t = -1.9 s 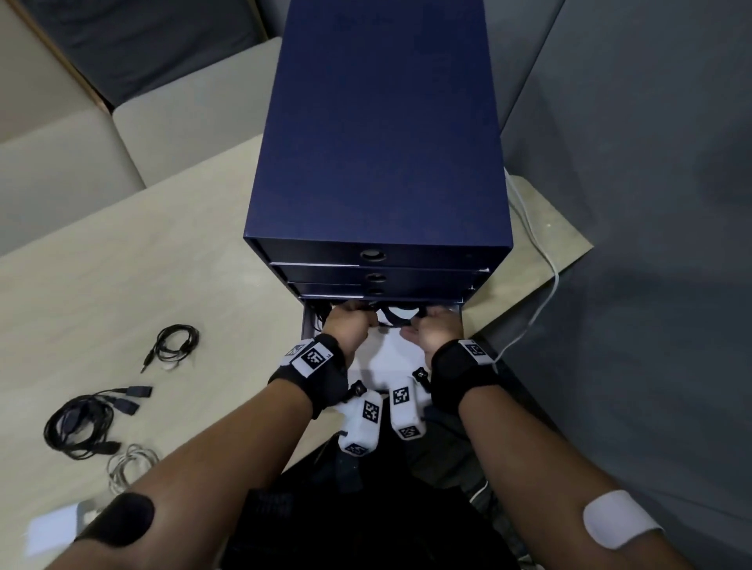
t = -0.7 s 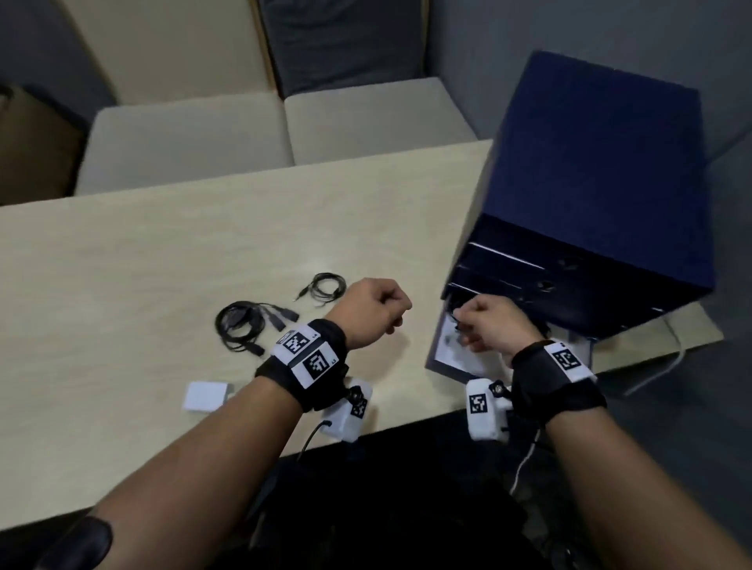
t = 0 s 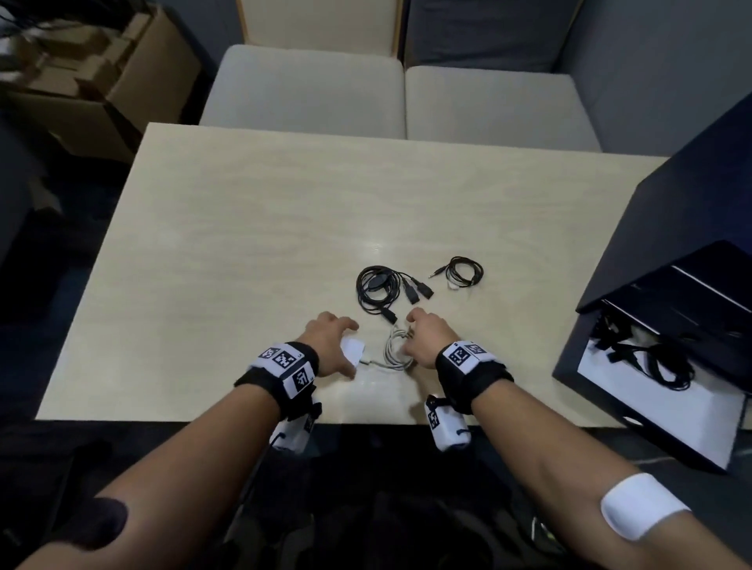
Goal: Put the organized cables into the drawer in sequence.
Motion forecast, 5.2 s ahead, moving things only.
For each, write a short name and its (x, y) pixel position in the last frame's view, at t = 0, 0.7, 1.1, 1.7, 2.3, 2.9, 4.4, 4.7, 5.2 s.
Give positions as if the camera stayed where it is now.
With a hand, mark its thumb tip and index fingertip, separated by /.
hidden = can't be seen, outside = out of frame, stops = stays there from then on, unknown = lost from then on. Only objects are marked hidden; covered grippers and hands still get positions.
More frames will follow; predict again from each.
white charger with coiled cable: (378, 350) (396, 341) (512, 333) (629, 372) (616, 385) (619, 379) stops
large black coiled splitter cable: (381, 289) (381, 289) (381, 289) (381, 289) (381, 289) (381, 289) (370, 292) (398, 267) (629, 344)
left hand: (354, 376)/(354, 330) (380, 323)/(373, 302) (518, 311)/(510, 285) (624, 346)/(621, 334) (605, 360)/(592, 346) (603, 341)/(599, 341) (361, 291)/(360, 271) (387, 263)/(386, 245) (618, 330)/(621, 310)
right hand: (407, 348)/(409, 320) (429, 333)/(422, 331) (557, 340)/(560, 336) (678, 371)/(671, 363) (645, 381)/(635, 373) (647, 369)/(643, 370) (384, 286)/(380, 279) (410, 265)/(411, 265) (648, 342)/(639, 341)

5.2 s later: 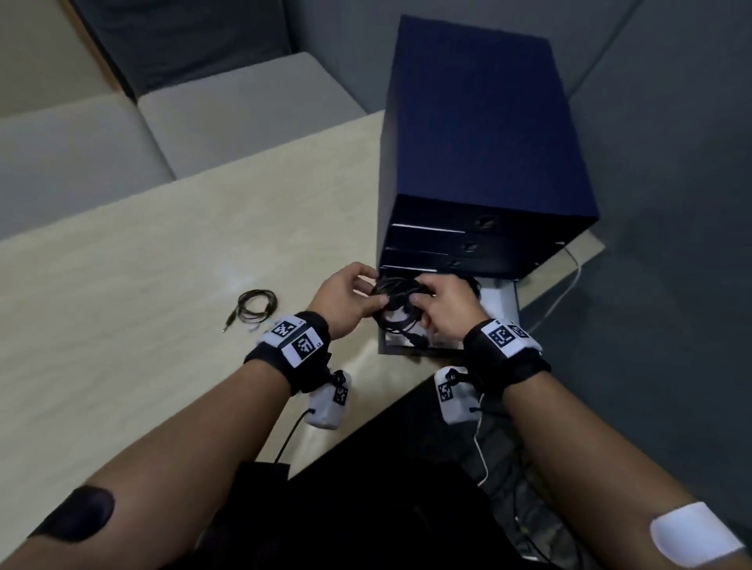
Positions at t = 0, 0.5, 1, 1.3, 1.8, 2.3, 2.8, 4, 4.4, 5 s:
large black coiled splitter cable: (399, 306) (471, 317) (467, 326) stops
small black coiled audio cable: (255, 306) (255, 306) (255, 306) (255, 306) (255, 306) (255, 306) (251, 310) (448, 289) (438, 296) (443, 298)
left hand: (385, 300)/(379, 281) (474, 338)/(451, 339) (456, 334)/(443, 336) (449, 316)/(453, 315) (370, 291)/(382, 287) (226, 308)/(230, 299) (229, 316)/(236, 306) (422, 290)/(418, 281) (394, 301)/(398, 297) (395, 258)/(386, 246)
right hand: (414, 295)/(406, 298) (487, 311)/(482, 315) (485, 317)/(485, 324) (482, 307)/(473, 305) (426, 283)/(423, 287) (276, 302)/(281, 303) (259, 308)/(264, 309) (465, 284)/(462, 282) (446, 291)/(450, 294) (465, 313)/(466, 321)

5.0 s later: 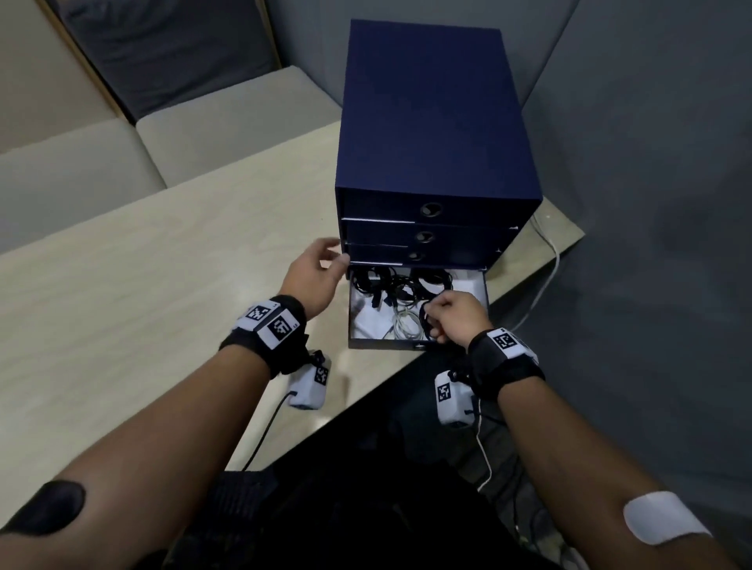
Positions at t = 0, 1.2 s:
navy drawer with white lining: (417, 310) (416, 275)
left hand: (346, 252)/(341, 241) (353, 168)/(347, 148)
right hand: (428, 305)/(429, 313) (421, 294)/(415, 278)

